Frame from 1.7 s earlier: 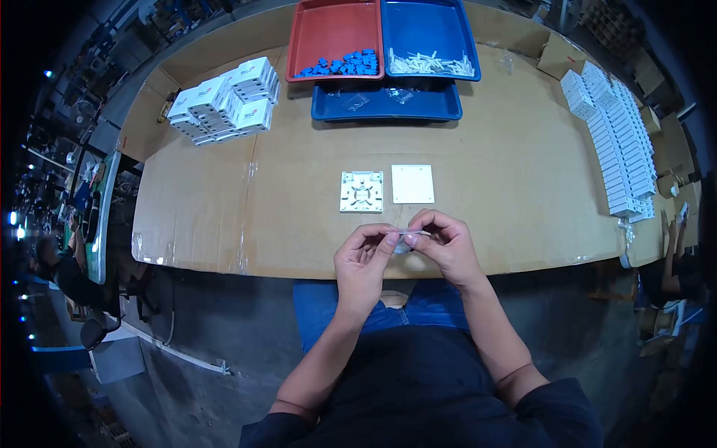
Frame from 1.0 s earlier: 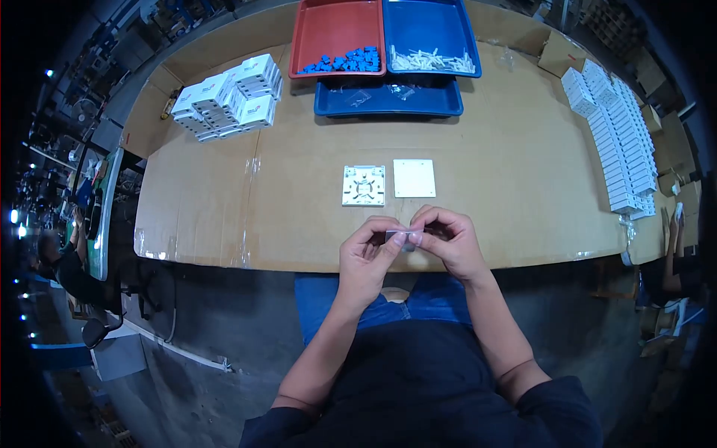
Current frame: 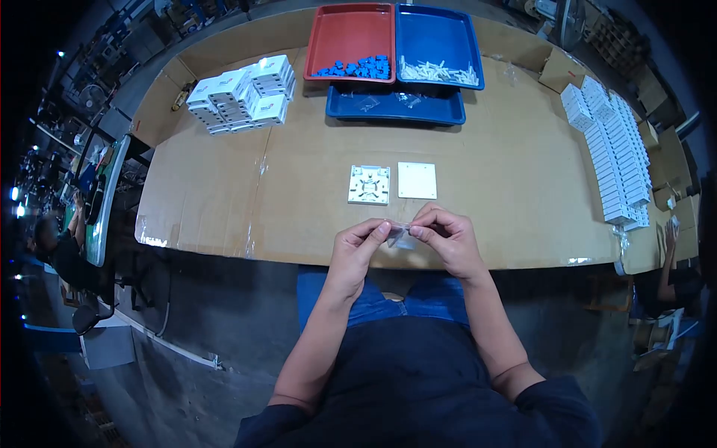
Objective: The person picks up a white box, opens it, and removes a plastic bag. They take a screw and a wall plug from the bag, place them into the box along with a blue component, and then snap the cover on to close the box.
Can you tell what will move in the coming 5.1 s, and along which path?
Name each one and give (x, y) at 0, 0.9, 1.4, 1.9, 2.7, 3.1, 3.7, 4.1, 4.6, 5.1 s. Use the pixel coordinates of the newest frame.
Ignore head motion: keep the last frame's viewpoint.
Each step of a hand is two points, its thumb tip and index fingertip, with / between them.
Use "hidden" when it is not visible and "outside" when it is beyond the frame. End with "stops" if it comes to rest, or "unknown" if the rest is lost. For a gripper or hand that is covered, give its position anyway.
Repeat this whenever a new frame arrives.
left hand: (385, 226)/(399, 224) (386, 233)/(386, 226) (392, 231)/(389, 218) (390, 231)/(387, 216) (399, 237)/(397, 217) (406, 240)/(403, 231) (402, 240)/(400, 234) (392, 232)/(392, 228) (395, 231)/(394, 226) (399, 233)/(402, 228)
right hand: (414, 232)/(410, 229) (406, 239)/(402, 212) (413, 227)/(407, 217) (418, 223)/(419, 202) (417, 233)/(410, 231) (417, 234)/(414, 231) (410, 243)/(408, 236) (406, 243)/(406, 238) (412, 229)/(413, 224) (419, 230)/(422, 225)

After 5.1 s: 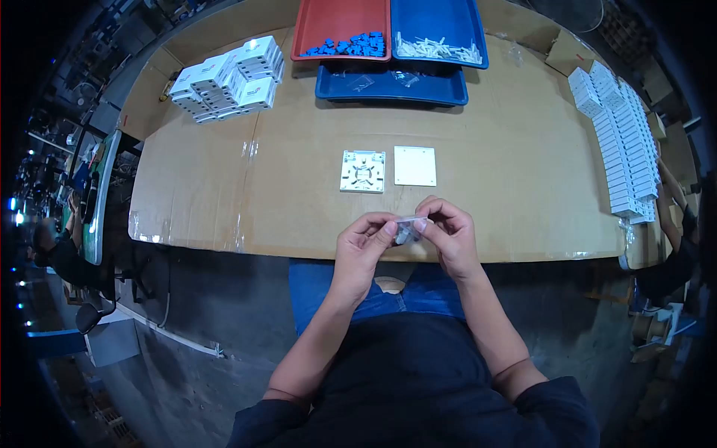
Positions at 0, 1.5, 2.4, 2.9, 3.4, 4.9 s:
small clear plastic bag of screws and wall plugs: (408, 228) (404, 240) (404, 242) (399, 241) (401, 229) (388, 224)
left hand: (393, 229)/(397, 222) (394, 234)/(393, 226) (395, 236)/(394, 229) (393, 236)/(393, 231) (387, 221)/(392, 216) (371, 216)/(379, 212)
right hand: (415, 225)/(419, 220) (409, 237)/(411, 230) (407, 235)/(408, 230) (407, 235)/(405, 232) (413, 220)/(405, 214) (408, 233)/(402, 223)

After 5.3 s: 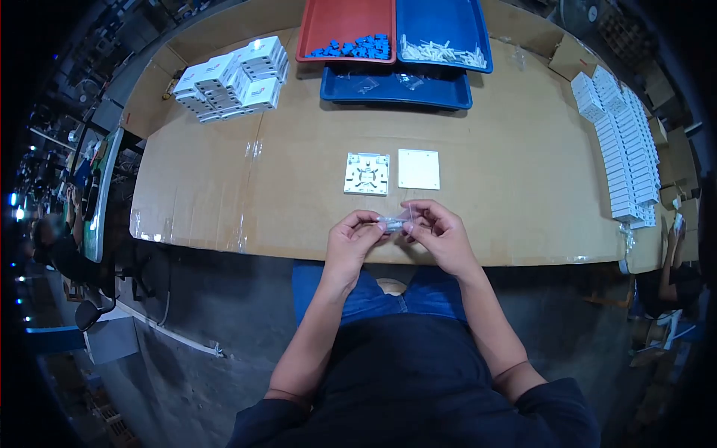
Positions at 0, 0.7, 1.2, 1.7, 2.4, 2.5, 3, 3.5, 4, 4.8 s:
small clear plastic bag of screws and wall plugs: (394, 224) (390, 213) (373, 181) (366, 177) (371, 177) (373, 177) (370, 175) (370, 175) (367, 173) (365, 168)
left hand: (380, 223)/(380, 216) (385, 226)/(382, 201) (362, 196)/(367, 180) (356, 180)/(356, 171) (363, 192)/(365, 180) (363, 192)/(365, 179) (367, 194)/(362, 184) (369, 195)/(362, 182) (367, 193)/(358, 181) (367, 185)/(341, 143)
right hand: (407, 227)/(403, 207) (406, 214)/(403, 201) (395, 191)/(386, 181) (379, 180)/(381, 172) (382, 181)/(384, 177) (383, 182)/(384, 179) (390, 179)/(393, 179) (392, 178)/(392, 175) (387, 176)/(387, 174) (387, 51)/(386, 42)

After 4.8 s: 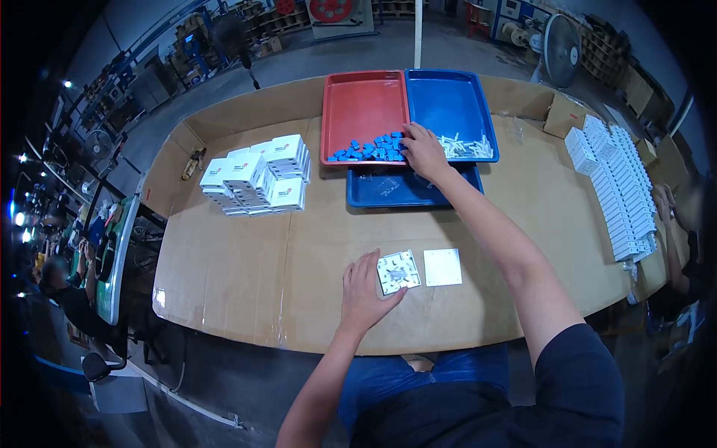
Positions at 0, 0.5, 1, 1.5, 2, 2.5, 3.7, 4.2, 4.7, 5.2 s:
small clear plastic bag of screws and wall plugs: (398, 273) (398, 273) (401, 276) (409, 308) hidden hidden (401, 304) (404, 300) (411, 316) (419, 333)
white plastic box base: (398, 272) (399, 273) (401, 275) (409, 307) (400, 309) (399, 311) (402, 302) (404, 299) (385, 314) (420, 335)
white square box cover: (443, 267) (443, 267) (443, 267) (443, 267) (443, 267) (443, 267) (441, 273) (456, 286) (450, 285) (465, 292)
small blue plastic component: hidden (446, 134) (463, 253) (447, 292) (402, 298) (398, 300) (392, 287) (391, 284) (415, 313) (440, 341)
left hand: (400, 289)/(375, 253) (401, 294)/(374, 249) (400, 295)/(376, 256) (410, 327)/(381, 284) (408, 327)/(381, 285) (407, 328)/(383, 287) (412, 327)/(385, 292) (418, 322)/(390, 293) (392, 319)/(359, 289) (387, 320)/(427, 310)
right hand: (405, 153)/(404, 144) (452, 145)/(463, 134) (466, 263)/(467, 243) (447, 304)/(446, 283) (400, 304)/(398, 292) (399, 306)/(397, 296) (448, 295)/(445, 272) (468, 281)/(473, 278) (455, 306)/(454, 274) (489, 292)/(461, 267)

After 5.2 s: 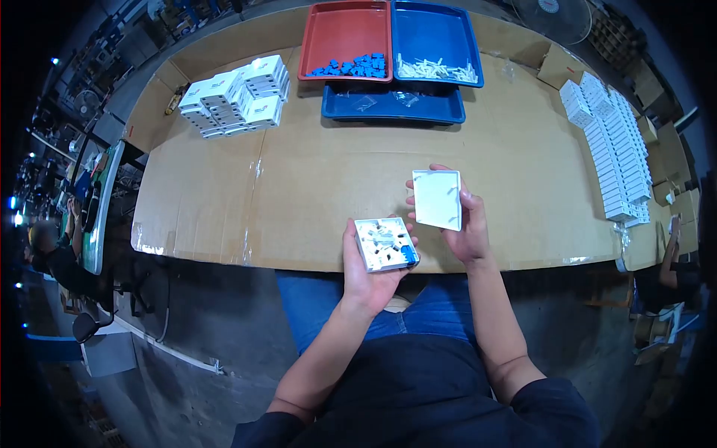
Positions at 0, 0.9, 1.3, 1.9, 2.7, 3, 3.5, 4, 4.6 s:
small clear plastic bag of screws and wall plugs: (384, 241) (396, 240) (396, 238) (397, 239) (401, 242) (402, 244) (402, 241) hidden hidden
white plastic box base: (385, 244) (398, 242) (398, 241) (398, 240) (401, 240) (403, 242) (401, 241) (401, 243) (386, 256)
white square box cover: (437, 199) (397, 209) (394, 219) (394, 222) (402, 218) (402, 221) (400, 221) (402, 226) (402, 254)
left hand: (349, 223)/(395, 217) (362, 218)/(406, 215) (365, 216)/(407, 211) (374, 213)/(406, 212) (375, 211)/(411, 215) (376, 211)/(413, 217) (374, 210)/(410, 214) (379, 207)/(410, 215) (368, 222)/(404, 225)
right hand: (462, 192)/(431, 167) (407, 215)/(385, 201) (399, 221)/(385, 208) (391, 227)/(381, 216) (400, 217)/(388, 217) (404, 223)/(391, 218) (407, 227)/(392, 213) (405, 237)/(395, 214) (400, 288)/(389, 232)

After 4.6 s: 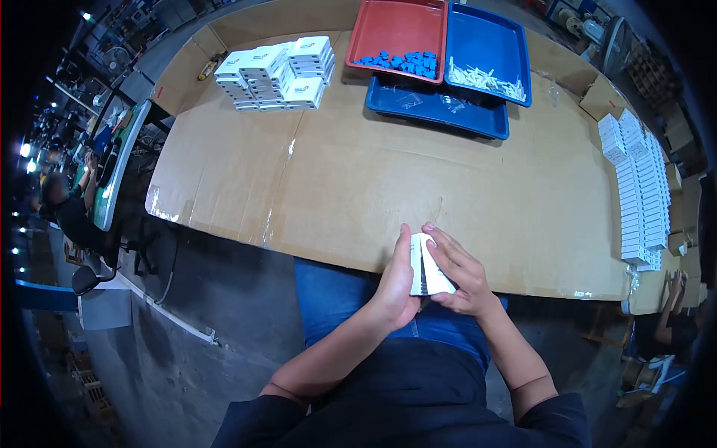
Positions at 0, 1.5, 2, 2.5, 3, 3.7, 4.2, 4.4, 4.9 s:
white plastic box base: (417, 265) (438, 255) (433, 252) (456, 239) (439, 250) (441, 256) (434, 254) (433, 259) (428, 241)
white square box cover: (436, 268) (438, 268) (432, 264) (446, 251) (438, 261) (440, 267) (432, 264) (432, 269) (426, 255)
left hand: (405, 228)/(439, 237) (442, 279)/(445, 245) (437, 276)/(442, 245) (416, 242)/(399, 198) (429, 267)/(430, 235) (429, 272)/(430, 244) (422, 268)/(422, 244) (426, 276)/(430, 253) (422, 264)/(417, 243)
right hand: (427, 301)/(426, 243) (456, 275)/(455, 237) (450, 271)/(446, 236) (446, 259)/(458, 222) (450, 272)/(452, 238) (451, 277)/(454, 250) (445, 270)/(450, 238) (439, 277)/(442, 253) (438, 267)/(446, 241)

